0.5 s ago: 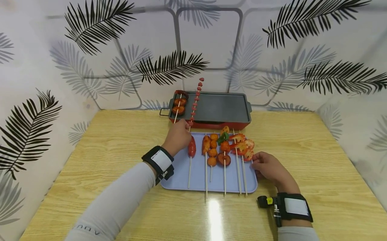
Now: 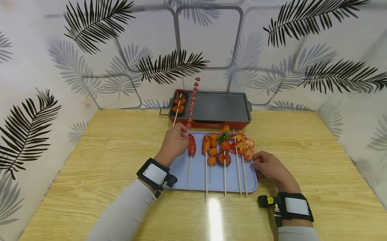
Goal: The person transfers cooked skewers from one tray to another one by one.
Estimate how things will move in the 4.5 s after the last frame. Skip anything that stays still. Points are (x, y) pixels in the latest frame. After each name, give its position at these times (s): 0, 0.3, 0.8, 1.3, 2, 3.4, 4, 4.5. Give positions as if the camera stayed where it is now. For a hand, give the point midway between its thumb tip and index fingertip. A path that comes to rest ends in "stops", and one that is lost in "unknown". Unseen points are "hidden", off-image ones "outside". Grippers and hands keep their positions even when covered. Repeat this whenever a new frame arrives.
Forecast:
thin skewer of small red meat pieces: (193, 105) (191, 108) (187, 125) (182, 142) (185, 156) (189, 157) stops
left hand: (189, 133) (186, 137) (181, 152) (178, 168) (182, 180) (192, 162) (181, 132) (179, 117)

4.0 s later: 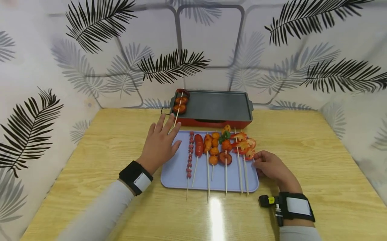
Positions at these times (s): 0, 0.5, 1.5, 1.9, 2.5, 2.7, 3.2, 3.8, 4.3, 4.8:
skewer of three brown mushrooms: (180, 104) (180, 105) (180, 106) (179, 105) (171, 98) (171, 103) (173, 125) (180, 147) (178, 150) (179, 151)
left hand: (182, 131) (180, 116) (175, 121) (174, 122) (168, 124) (170, 128) (173, 151) (175, 171) stops

